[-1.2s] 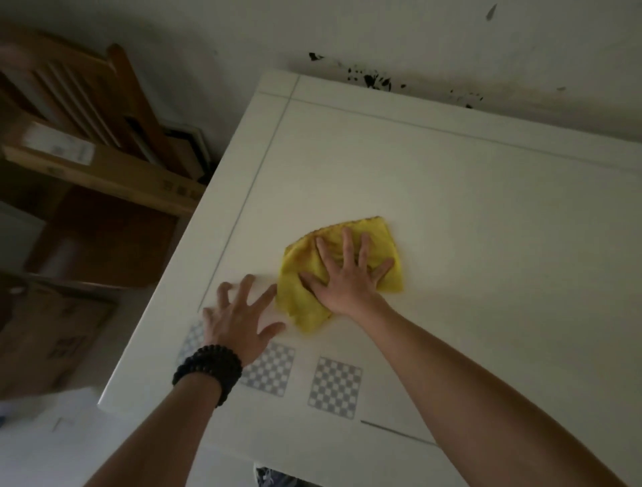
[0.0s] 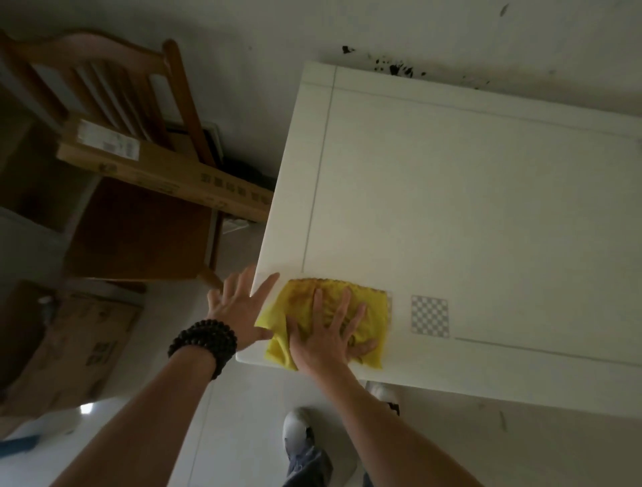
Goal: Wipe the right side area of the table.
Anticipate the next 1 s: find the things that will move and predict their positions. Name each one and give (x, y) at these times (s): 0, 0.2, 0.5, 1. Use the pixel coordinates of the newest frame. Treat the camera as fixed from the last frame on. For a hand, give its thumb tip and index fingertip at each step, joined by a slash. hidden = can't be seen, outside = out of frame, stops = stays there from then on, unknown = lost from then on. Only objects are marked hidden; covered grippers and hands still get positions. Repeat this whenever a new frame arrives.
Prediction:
left hand: (276, 334)/(275, 270) (269, 337)/(275, 286) (319, 346)/(321, 313) (323, 361)/(315, 301)
right hand: (288, 315)/(324, 285) (285, 320)/(318, 290) (338, 345)/(337, 317) (338, 345)/(336, 313)

